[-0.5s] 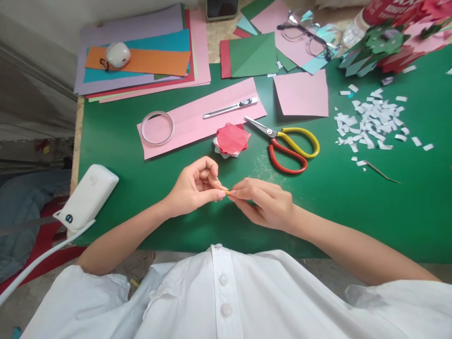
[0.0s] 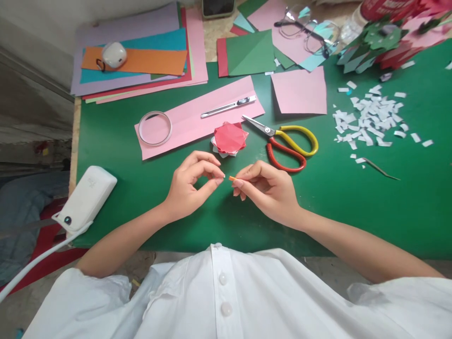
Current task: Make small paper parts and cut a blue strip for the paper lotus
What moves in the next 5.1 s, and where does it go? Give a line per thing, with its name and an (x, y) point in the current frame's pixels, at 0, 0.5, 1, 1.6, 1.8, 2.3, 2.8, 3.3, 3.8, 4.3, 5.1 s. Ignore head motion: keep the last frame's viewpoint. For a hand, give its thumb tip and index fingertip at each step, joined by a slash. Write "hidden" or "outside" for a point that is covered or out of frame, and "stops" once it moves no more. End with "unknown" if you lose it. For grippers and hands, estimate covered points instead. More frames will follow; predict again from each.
small rolled orange paper piece: (232, 179) (231, 180) (230, 183) (231, 180) (231, 180) (232, 179) (230, 181) (228, 184) (229, 189) (231, 193) (231, 194)
left hand: (221, 178)/(222, 177) (230, 183)/(227, 182) (231, 186)/(225, 182) (228, 182)/(224, 179) (228, 180)/(223, 177) (228, 182)/(221, 181) (228, 181)/(220, 183) (228, 179)/(221, 182) (228, 183)/(220, 185) (227, 188)/(220, 172) (223, 191)/(235, 197)
right hand: (235, 182)/(244, 185) (233, 185)/(242, 187) (232, 188)/(242, 191) (235, 184)/(245, 188) (235, 184)/(245, 189) (235, 185)/(244, 189) (233, 187)/(244, 191) (230, 188)/(240, 193) (230, 192)/(238, 200) (234, 197)/(244, 209) (234, 197)/(246, 208)

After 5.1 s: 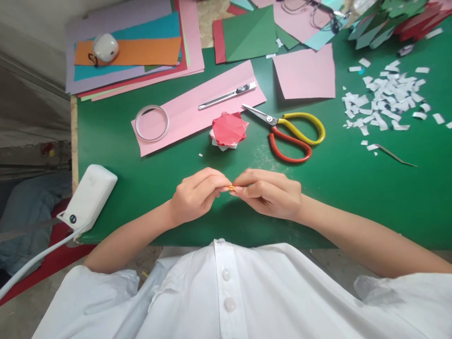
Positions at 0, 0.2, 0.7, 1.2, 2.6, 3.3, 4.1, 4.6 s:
left hand: (222, 185)/(235, 191) (223, 184)/(237, 187) (220, 190)/(223, 201) (219, 193)/(219, 202) (231, 197)/(220, 206) (234, 191)/(215, 203) (236, 192)/(217, 203) (234, 186)/(217, 201)
right hand: (235, 191)/(247, 201) (236, 190)/(246, 200) (234, 194)/(245, 204) (232, 195)/(232, 196) (231, 197)/(240, 204) (236, 187)/(240, 190) (236, 188)/(238, 189) (234, 181)/(238, 185)

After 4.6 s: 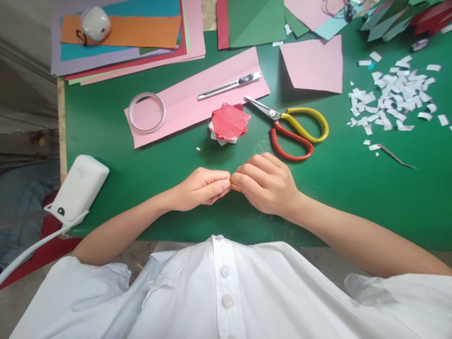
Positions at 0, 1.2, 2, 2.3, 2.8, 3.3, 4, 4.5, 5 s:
small rolled orange paper piece: (234, 186) (230, 182) (231, 183) (231, 184) (231, 183) (230, 183) (239, 174) (240, 171) (234, 180)
left hand: (232, 183)/(214, 197) (226, 181)/(221, 189) (224, 180)/(226, 190) (225, 182)/(224, 192) (222, 181)/(224, 191) (223, 181)/(222, 190) (227, 180)/(221, 193) (209, 168)/(219, 182) (234, 189)/(235, 173)
right hand: (232, 177)/(236, 181) (234, 180)/(242, 186) (234, 182)/(239, 186) (234, 182)/(240, 185) (234, 181)/(239, 184) (233, 182)/(240, 186) (244, 169)/(244, 181) (246, 163)/(252, 182) (238, 173)/(249, 193)

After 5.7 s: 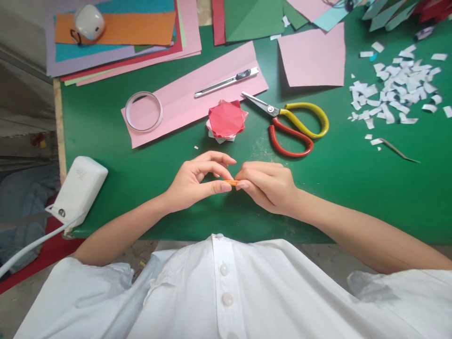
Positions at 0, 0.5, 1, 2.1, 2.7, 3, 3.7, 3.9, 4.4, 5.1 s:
small rolled orange paper piece: (232, 183) (233, 183) (232, 172) (229, 113) (229, 116) (227, 116) (230, 115) stops
left hand: (233, 188)/(231, 183) (235, 190)/(230, 188) (231, 178)/(228, 176) (205, 137)/(207, 136) (217, 139)/(228, 121) (220, 143)/(230, 124) (192, 135)/(201, 120) (176, 123)/(184, 118) (187, 127)/(187, 121) (229, 147)/(218, 97)
right hand: (238, 182)/(241, 190) (235, 184)/(242, 193) (235, 172)/(236, 178) (235, 107)/(240, 114) (236, 110)/(239, 117) (238, 113)/(239, 120) (251, 114)/(245, 117) (214, 162)/(209, 154) (208, 173)/(201, 154) (295, 194)/(307, 173)

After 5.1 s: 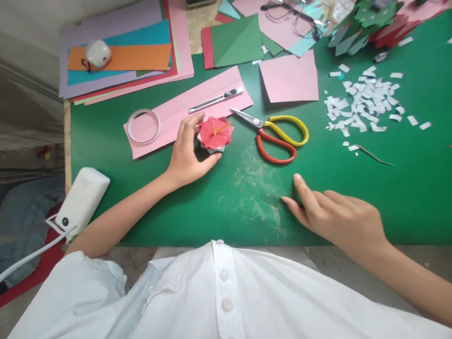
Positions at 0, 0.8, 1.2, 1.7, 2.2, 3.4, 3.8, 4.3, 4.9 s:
small rolled orange paper piece: (218, 129) (231, 146) (239, 164) (238, 166) (242, 168) (242, 175) (241, 160) (241, 13) (261, 24)
red and white paper lotus: (215, 134) (225, 155) (232, 173) (229, 172) (231, 175) (236, 180) (235, 167) (237, 28) (258, 34)
red and yellow scissors: (273, 133) (273, 133) (273, 133) (273, 133) (273, 133) (273, 133) (273, 133) (267, 133) (266, 140)
left hand: (221, 156)/(208, 113) (235, 178)/(220, 130) (232, 193)/(236, 146) (226, 193)/(235, 147) (230, 194)/(238, 148) (236, 202)/(242, 156) (238, 192)/(239, 141) (247, 54)/outside (249, 65)/(252, 14)
right hand: (284, 198)/(293, 177) (315, 132)/(321, 126) (258, 162)/(239, 154) unknown

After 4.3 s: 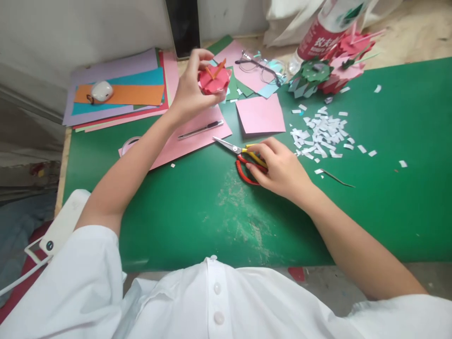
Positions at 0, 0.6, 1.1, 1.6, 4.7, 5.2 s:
small rolled orange paper piece: (216, 72) (234, 78) stops
red and white paper lotus: (214, 80) (232, 84) stops
red and yellow scissors: (246, 157) (247, 163) (253, 161) (225, 144) (210, 133) (210, 133)
blue paper sheet: (141, 79) (141, 79) (141, 79) (141, 79) (142, 91) (130, 12)
orange paper strip: (121, 94) (121, 94) (121, 94) (121, 94) (114, 77) (96, 72)
long pink paper strip: (184, 138) (184, 138) (173, 142) (163, 132) stops
tape roll: (131, 146) (131, 146) (134, 149) (123, 135) (135, 140) (135, 140)
silver utility knife: (201, 130) (201, 130) (203, 130) (194, 125) (187, 125) (187, 125)
left hand: (224, 97)/(215, 62) (228, 103)/(227, 69) (188, 149)/(185, 127) (180, 141)/(178, 119) (124, 90)/(127, 84) (117, 86)/(108, 77)
right hand: (249, 163)/(246, 152) (256, 171)/(249, 156) (257, 168)/(253, 155) (233, 149)/(223, 136) (141, 61)/(144, 57) outside

